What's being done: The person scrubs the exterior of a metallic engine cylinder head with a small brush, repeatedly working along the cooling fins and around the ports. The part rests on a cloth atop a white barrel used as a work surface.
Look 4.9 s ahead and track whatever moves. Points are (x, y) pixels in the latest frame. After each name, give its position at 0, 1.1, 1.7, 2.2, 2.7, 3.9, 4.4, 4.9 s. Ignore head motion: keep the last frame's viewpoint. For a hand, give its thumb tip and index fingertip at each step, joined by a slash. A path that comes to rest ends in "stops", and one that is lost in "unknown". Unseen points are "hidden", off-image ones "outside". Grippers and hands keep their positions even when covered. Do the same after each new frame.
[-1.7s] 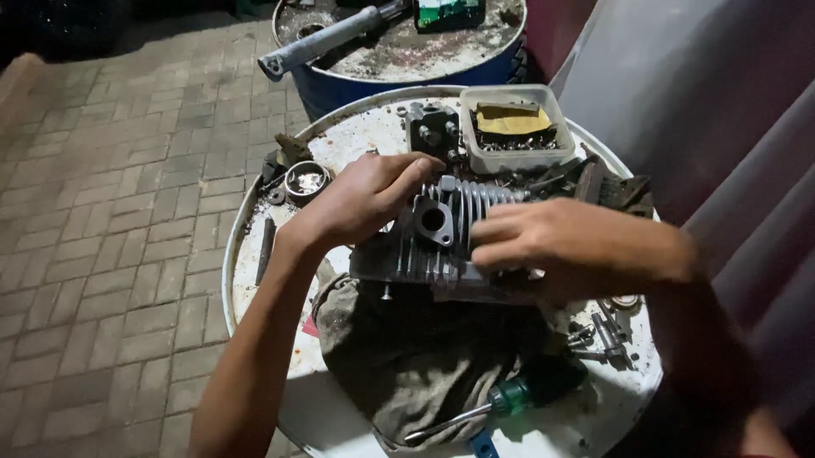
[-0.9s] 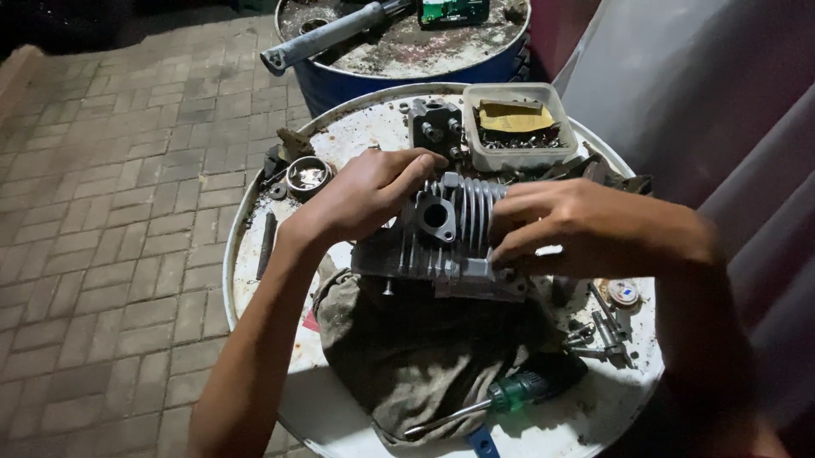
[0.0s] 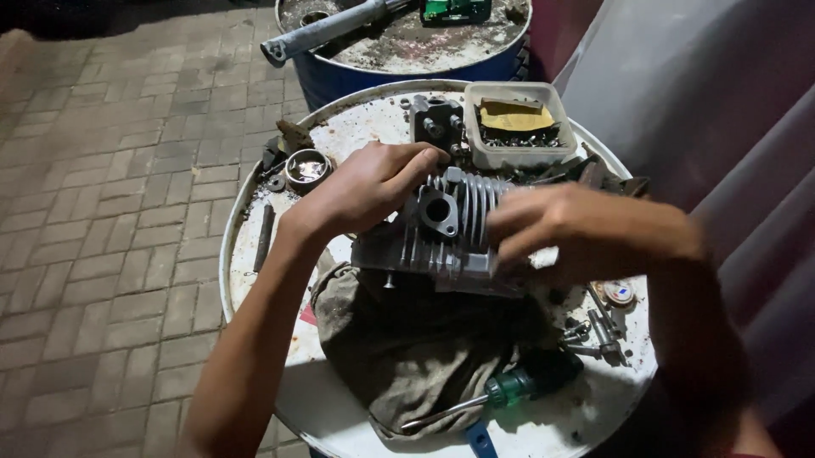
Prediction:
right hand: (515, 289)/(504, 283) (516, 253)/(477, 275) (503, 265)/(510, 264) (507, 301)/(496, 300) (500, 273)/(508, 270) (513, 298)/(502, 306) (500, 264)/(511, 270) (507, 296)/(500, 302)

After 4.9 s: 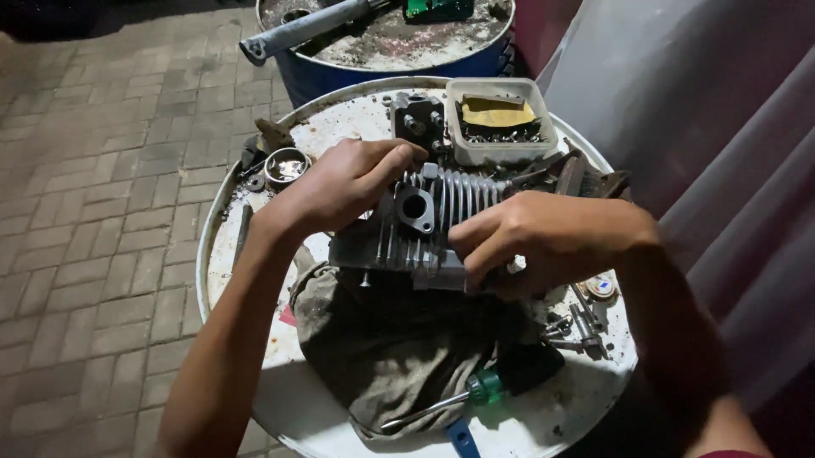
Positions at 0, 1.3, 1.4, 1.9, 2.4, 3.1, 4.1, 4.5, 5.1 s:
left hand: (410, 150)/(423, 158) (411, 153)/(423, 158) (411, 151)/(425, 157) (410, 149)/(422, 157) (408, 148)/(423, 157) (476, 257)/(553, 223) (303, 152)/(449, 98) (377, 107)/(408, 103) (401, 130)/(430, 145)
right hand: (485, 291)/(478, 298) (491, 295)/(479, 298) (483, 262)/(482, 257) (490, 305)/(474, 313) (485, 269)/(479, 265) (466, 282)/(471, 272) (479, 257)/(477, 256) (484, 248)/(481, 247) (498, 259)/(481, 256)

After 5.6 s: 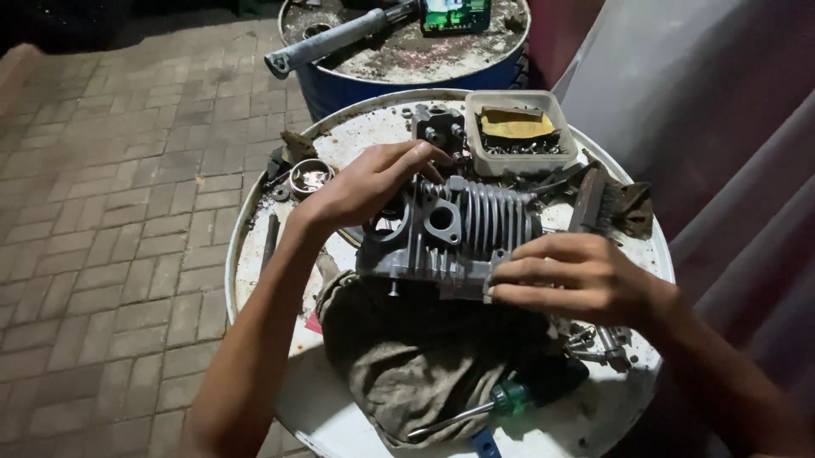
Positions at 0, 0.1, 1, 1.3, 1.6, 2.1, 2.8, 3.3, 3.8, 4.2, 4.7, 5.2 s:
small gray piece of sandpaper: (488, 294) (493, 280) (496, 293) (495, 298) (491, 307) (537, 244) (502, 271) (494, 294) (505, 263) (501, 267) (501, 284) (507, 285)
left hand: (432, 149)/(453, 167) (432, 149)/(456, 168) (430, 148)/(447, 172) (428, 147)/(449, 167) (429, 147)/(452, 167) (429, 149)/(445, 175) stops
right hand: (511, 298)/(493, 300) (516, 287)/(499, 284) (514, 287)/(502, 287) (511, 298)/(498, 297) (508, 298)/(495, 304) (545, 245)/(548, 243) (514, 285)/(506, 285) (507, 316)/(498, 306) (510, 283)/(505, 270) (507, 290)/(502, 277) (504, 298)/(495, 287) (505, 295)/(497, 283)

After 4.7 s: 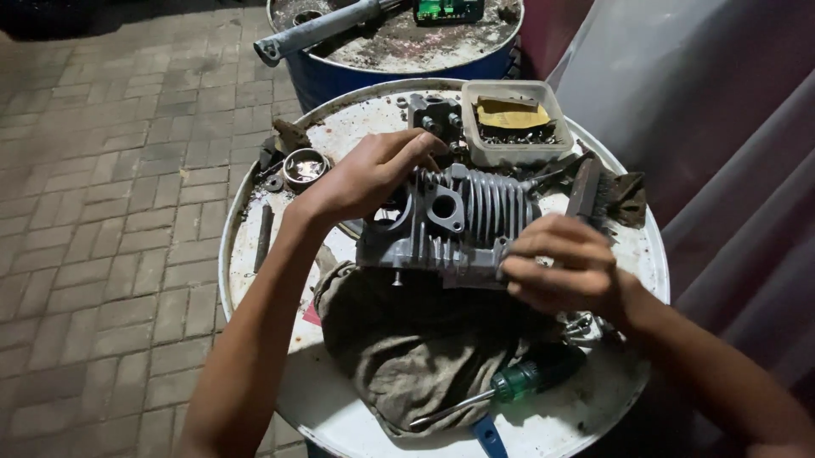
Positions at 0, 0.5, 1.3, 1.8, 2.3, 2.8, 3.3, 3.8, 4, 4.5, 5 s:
small gray piece of sandpaper: (503, 271) (508, 271) (502, 283) (527, 261) (506, 279) (501, 278) (501, 267) (501, 264) (502, 264) (538, 240) (501, 264)
right hand: (506, 284)/(496, 274) (506, 281)/(499, 270) (509, 290)/(497, 293) (530, 260)/(521, 258) (524, 297)/(509, 291) (518, 290)/(502, 289) (517, 279)/(500, 272) (515, 270)/(497, 266) (516, 272)/(498, 260) (546, 235)/(542, 229) (529, 280)/(507, 255)

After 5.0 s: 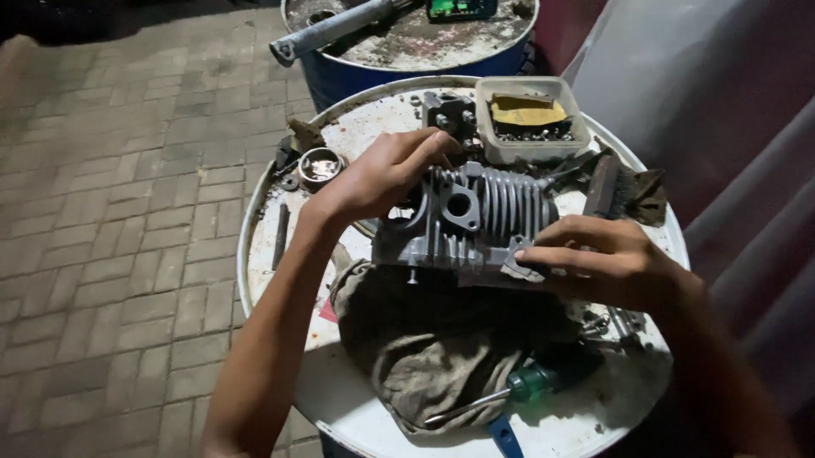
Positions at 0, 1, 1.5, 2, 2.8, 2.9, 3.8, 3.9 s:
right hand: (545, 281)/(523, 256) (519, 251)/(493, 255) (534, 245)/(510, 247) (523, 254)/(516, 254) (523, 258)/(518, 261) (522, 256)/(518, 259) (517, 291)/(515, 283) (519, 264)/(517, 259)

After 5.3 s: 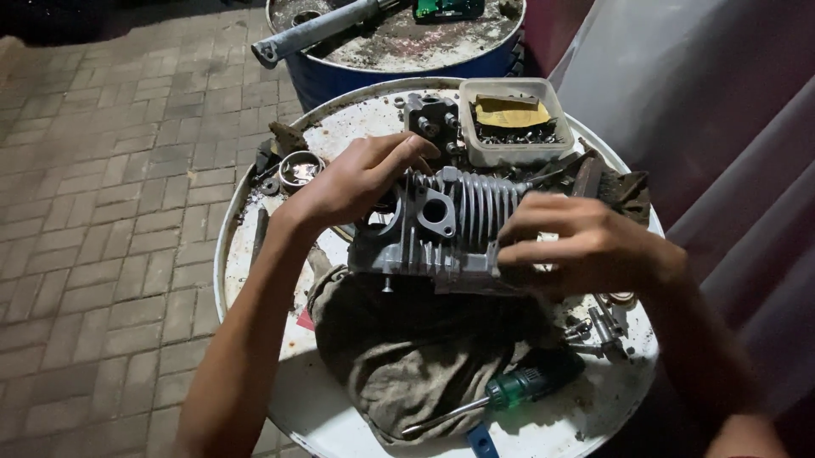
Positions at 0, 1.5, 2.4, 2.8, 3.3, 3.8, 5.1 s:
right hand: (507, 284)/(502, 266) (495, 307)/(487, 303) (495, 285)/(499, 286) (493, 289)/(490, 295) (490, 264)/(485, 264) (491, 292)/(485, 301) (493, 272)/(514, 272)

